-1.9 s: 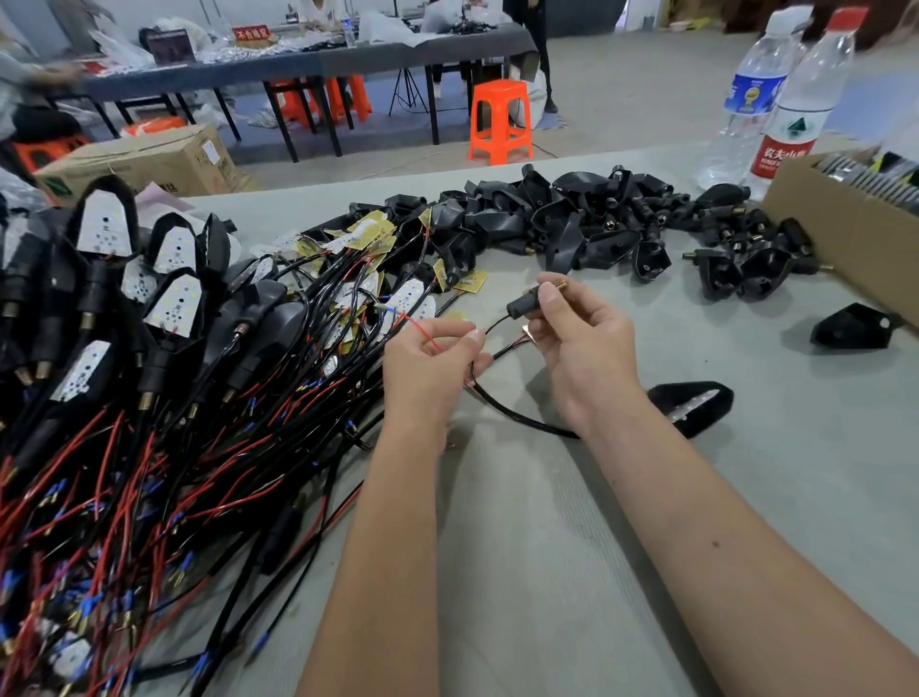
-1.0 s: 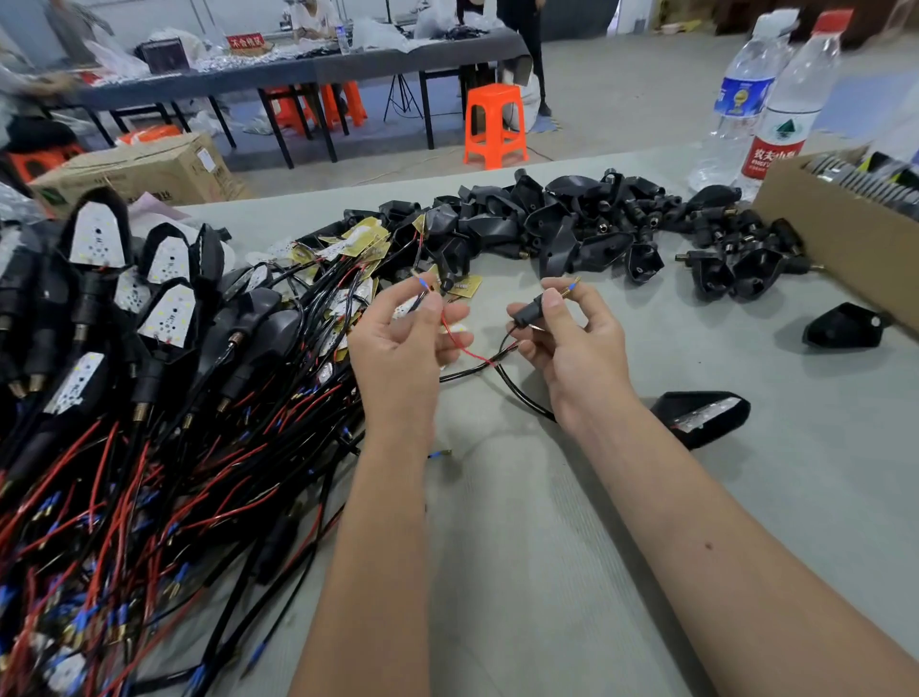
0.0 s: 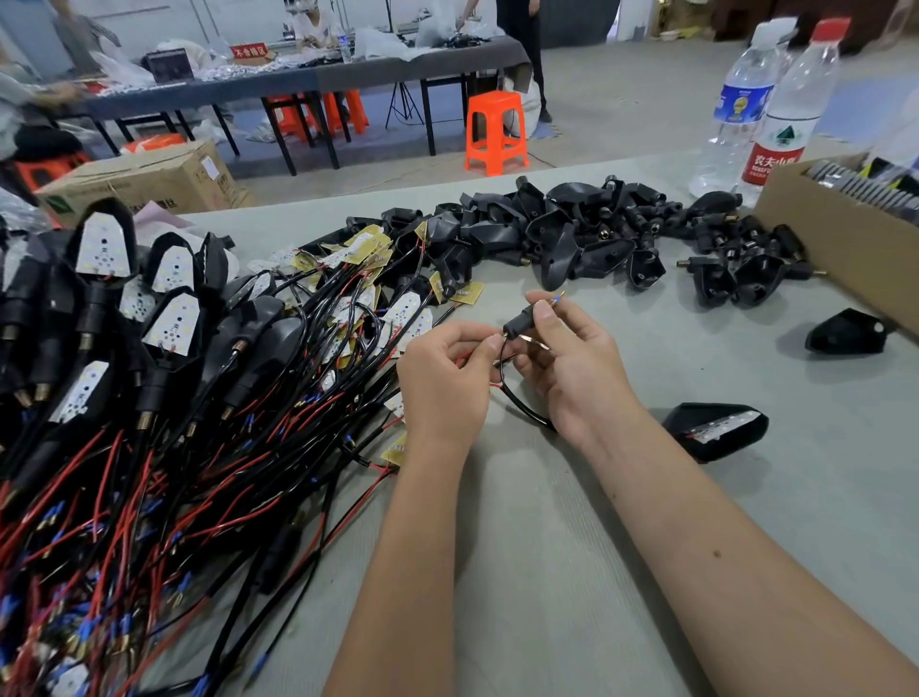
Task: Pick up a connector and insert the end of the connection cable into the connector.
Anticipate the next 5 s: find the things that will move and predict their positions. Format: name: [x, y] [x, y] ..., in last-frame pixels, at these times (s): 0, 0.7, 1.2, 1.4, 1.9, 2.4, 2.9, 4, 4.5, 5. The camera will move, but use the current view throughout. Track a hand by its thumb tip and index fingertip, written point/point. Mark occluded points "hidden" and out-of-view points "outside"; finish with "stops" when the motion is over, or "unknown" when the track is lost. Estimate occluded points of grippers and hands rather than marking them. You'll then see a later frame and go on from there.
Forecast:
black cylindrical connector: [520, 322] [520, 322] [528, 316] [531, 315] [533, 314] [527, 319] [526, 321] [483, 360] [476, 367] [459, 361]
black cable with red lead and LED board: [524, 407] [524, 406] [530, 403] [532, 404] [536, 399] [535, 399] [534, 401] [540, 433] [545, 429] [432, 344]
left hand: [490, 343]/[500, 340] [482, 341]/[467, 331] [476, 339]/[480, 342] [477, 341]/[483, 341] [486, 346]/[495, 350] [493, 345]/[499, 350] [493, 343]/[501, 347] [466, 328]/[473, 326] [456, 334]/[455, 338] [396, 319]/[402, 332]
right hand: [535, 306]/[524, 298] [534, 306]/[525, 300] [545, 303]/[538, 293] [547, 299]/[536, 295] [549, 297]/[537, 293] [543, 299]/[533, 298] [543, 302]/[531, 294] [494, 339]/[468, 318] [469, 388]/[471, 354] [469, 374]/[468, 363]

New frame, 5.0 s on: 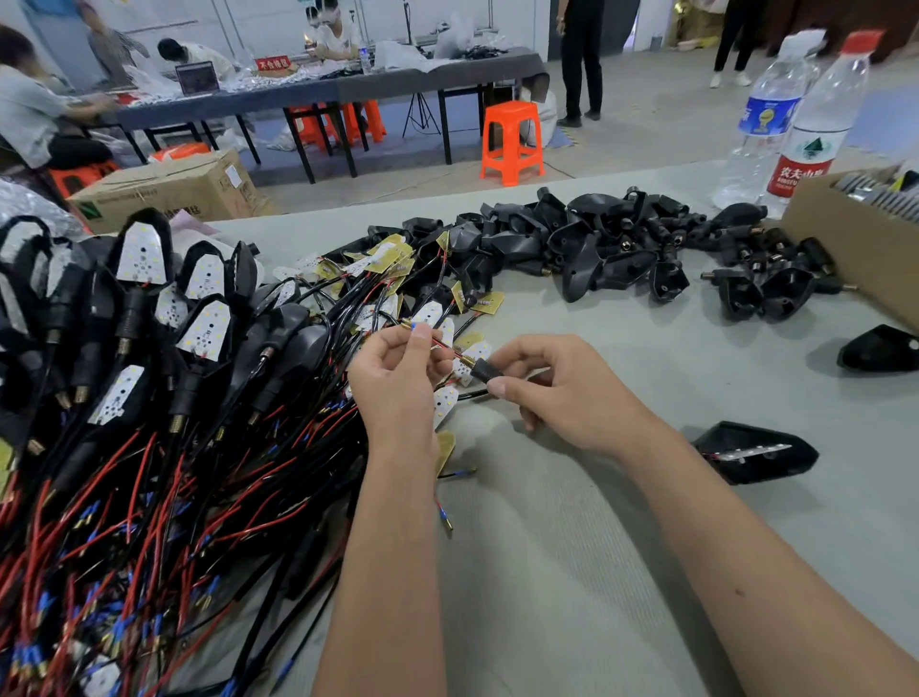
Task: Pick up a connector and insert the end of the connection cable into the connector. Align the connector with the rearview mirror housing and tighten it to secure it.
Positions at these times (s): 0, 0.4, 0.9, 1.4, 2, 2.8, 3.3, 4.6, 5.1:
black cylindrical connector: [484, 371] [492, 362] [466, 346] [473, 355] [465, 347] [458, 347] [474, 348] [471, 343] [493, 330]
black mirror housing with white board: [757, 451] [757, 451] [729, 445] [727, 447] [702, 426] [607, 388] [561, 370] [558, 366] [576, 348]
black cable with red lead and LED board: [457, 354] [447, 342] [502, 355] [506, 363] [507, 360] [501, 358] [505, 360] [394, 337] [399, 323]
left hand: [422, 329]/[428, 342] [477, 345]/[479, 348] [449, 329]/[455, 344] [456, 331]/[461, 354] [452, 334]/[442, 335] [442, 338]/[440, 334] [455, 338]/[456, 337] [452, 351]/[454, 327] [475, 330]/[475, 312]
right hand: [494, 384]/[492, 374] [497, 381]/[503, 357] [523, 367]/[519, 375] [522, 370]/[518, 371] [520, 375]/[534, 391] [519, 372]/[525, 378] [517, 374]/[523, 375] [551, 354]/[530, 341] [562, 334]/[545, 333]

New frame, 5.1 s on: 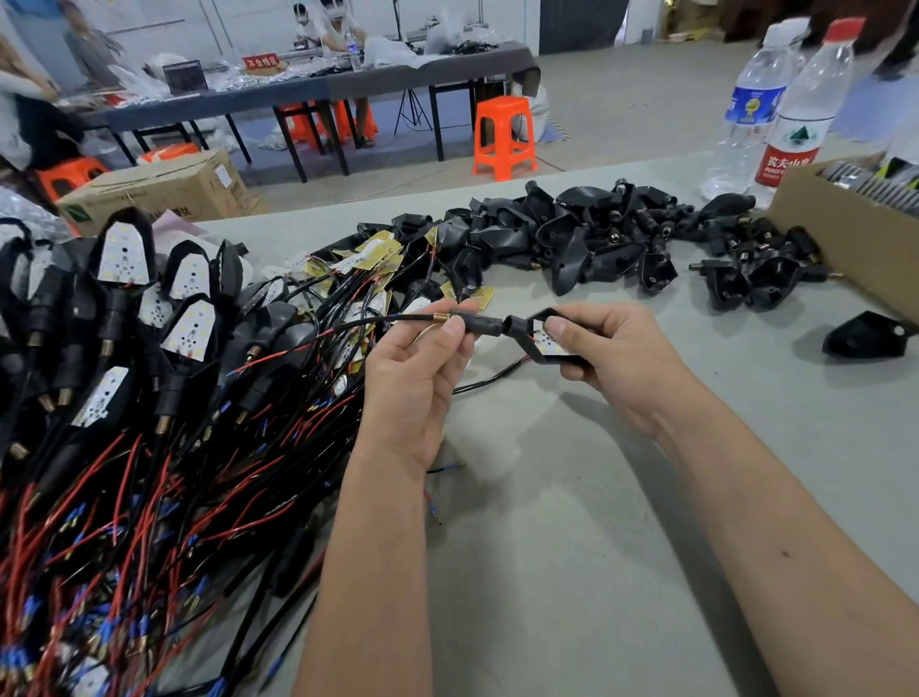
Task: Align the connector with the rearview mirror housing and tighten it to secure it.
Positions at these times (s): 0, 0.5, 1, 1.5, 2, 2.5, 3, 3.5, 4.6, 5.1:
black cylindrical connector: [478, 323] [484, 325] [494, 343] [491, 333] [497, 350] [495, 332] [499, 342] [481, 340] [467, 342] [501, 341]
black mirror housing with white board: [554, 338] [557, 340] [562, 352] [555, 353] [560, 357] [552, 349] [564, 352] [557, 340] [530, 343] [560, 343]
black cable with red lead and LED board: [383, 319] [392, 322] [404, 328] [404, 335] [406, 321] [409, 336] [409, 331] [400, 348] [391, 347] [406, 346]
left hand: [460, 324]/[459, 306] [465, 329]/[464, 310] [474, 340]/[478, 328] [472, 335]/[472, 322] [480, 346]/[477, 331] [485, 335]/[488, 321] [481, 342]/[477, 327] [462, 340]/[465, 334] [491, 351]/[491, 338] [436, 312]/[460, 315]
right hand: [548, 327]/[531, 326] [548, 327]/[530, 325] [551, 336]/[534, 342] [551, 338]/[537, 356] [556, 341]/[534, 350] [560, 339]/[549, 364] [519, 374]/[527, 342] [527, 363]/[529, 327] [550, 332]/[542, 331] [577, 334]/[577, 338]

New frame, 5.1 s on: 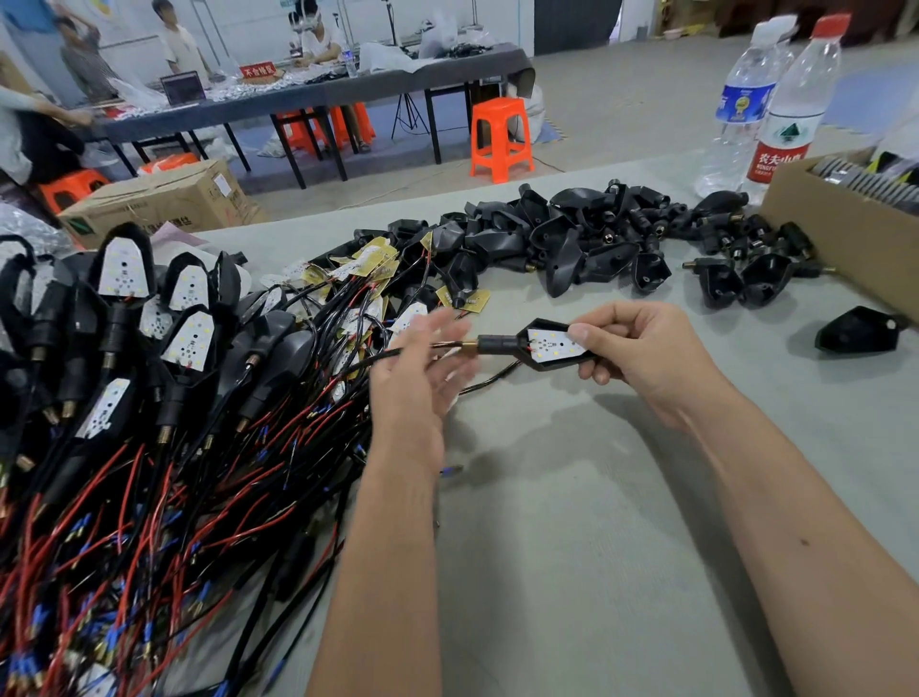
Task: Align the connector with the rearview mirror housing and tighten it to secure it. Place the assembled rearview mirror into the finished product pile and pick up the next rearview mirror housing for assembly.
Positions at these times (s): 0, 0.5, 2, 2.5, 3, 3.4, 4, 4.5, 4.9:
black cylindrical connector: [495, 343] [516, 380] [280, 298] hidden hidden hidden hidden hidden hidden
black mirror housing with white board: [554, 345] [573, 371] [319, 274] hidden hidden hidden hidden hidden hidden
black cable with red lead and LED board: [402, 351] [416, 373] [133, 371] hidden hidden hidden hidden hidden hidden
black mirror housing shell: hidden hidden hidden hidden hidden hidden [520, 290] [603, 290] [602, 303]
black cable with red lead and LED board: hidden hidden hidden hidden [466, 377] [466, 377] [466, 377] [523, 351] [487, 306]
left hand: [431, 317]/[454, 319] [279, 327]/[343, 323] outside unknown
right hand: [571, 335]/[571, 339] [583, 347]/[596, 353] [310, 303]/[280, 270] outside/[2, 264] [305, 284]/[322, 324] [421, 292]/[419, 279] [523, 296]/[518, 275] [594, 313]/[601, 287] [596, 297]/[590, 291]

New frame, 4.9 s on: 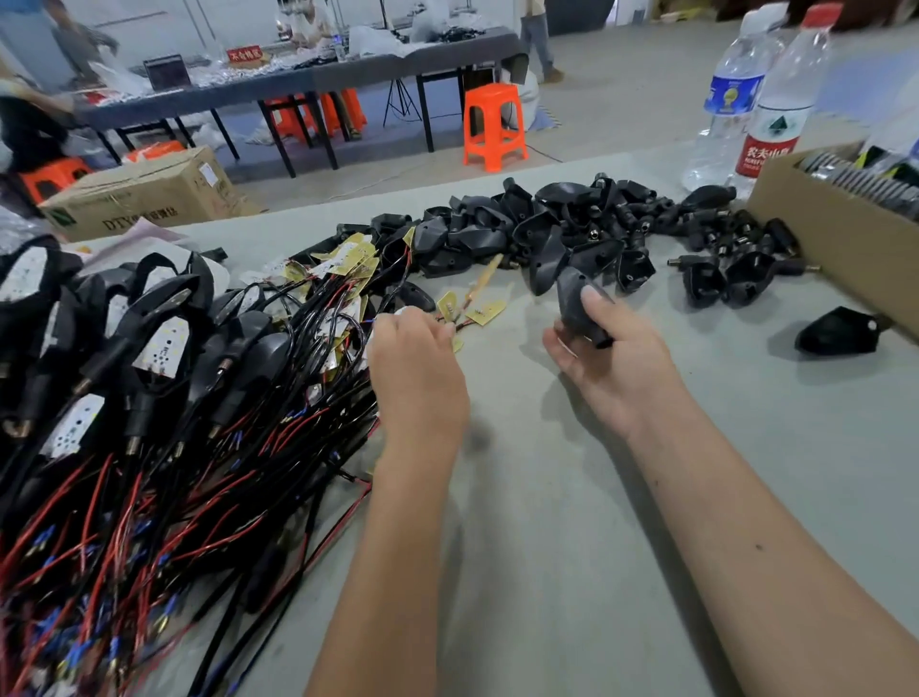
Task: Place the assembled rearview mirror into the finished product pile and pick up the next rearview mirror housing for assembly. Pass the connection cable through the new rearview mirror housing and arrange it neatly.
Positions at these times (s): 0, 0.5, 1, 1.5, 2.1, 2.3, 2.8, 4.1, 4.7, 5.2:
black mirror housing shell: [582, 306] [534, 331] [520, 344] [505, 357] [493, 345] [497, 344] [515, 365] [504, 355] [512, 361] [514, 362]
black cable with red lead and LED board: [459, 313] [490, 310] [565, 336] [627, 299] [678, 299] [652, 305] [665, 306] [646, 295] [648, 297] [641, 307]
left hand: [439, 317]/[438, 329] [467, 315]/[479, 322] [526, 345]/[513, 352] [479, 318]/[492, 347] [501, 382]/[494, 368] [478, 394]/[486, 368] [481, 394]/[472, 363] [471, 390]/[462, 361] [479, 390]/[467, 362] [488, 392]/[477, 365]
right hand: [576, 300]/[570, 294] [521, 334]/[518, 311] [613, 287]/[603, 298] [576, 298]/[564, 304] [602, 299]/[633, 292] [582, 310]/[609, 303] [583, 333]/[599, 324] [573, 323]/[587, 315] [559, 346]/[581, 335] [556, 341]/[578, 329]

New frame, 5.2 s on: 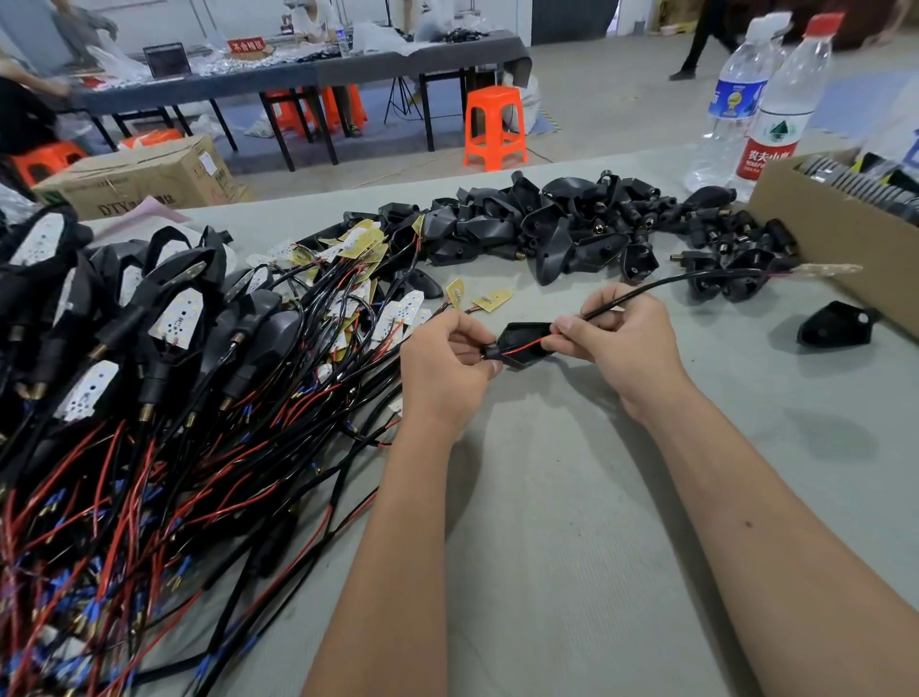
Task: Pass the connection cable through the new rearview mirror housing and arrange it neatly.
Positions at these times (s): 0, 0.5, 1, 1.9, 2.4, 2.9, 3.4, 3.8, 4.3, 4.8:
black mirror housing shell: [523, 343] [553, 335] [550, 327] [586, 298] [604, 300] [576, 308] [583, 318] [584, 353] [571, 355] [559, 328]
black cable with red lead and LED board: [653, 285] [609, 293] [593, 300] [522, 316] [505, 318] [515, 333] [522, 323] [519, 353] [516, 363] [502, 343]
left hand: [497, 372]/[487, 345] [486, 353]/[472, 347] [460, 359]/[452, 357] [475, 347]/[481, 353] [416, 351]/[423, 361] [526, 346]/[513, 327] [544, 325]/[541, 319] [520, 363]/[533, 352] [543, 374]/[546, 351] [529, 353]/[527, 335]
right hand: [564, 324]/[586, 313] [518, 344]/[541, 309] [576, 319]/[567, 300] [581, 298]/[573, 281] [611, 309]/[631, 280] [604, 261]/[597, 287] [613, 273]/[614, 268] [595, 307]/[604, 311] [580, 311]/[591, 315] [574, 306]/[582, 313]

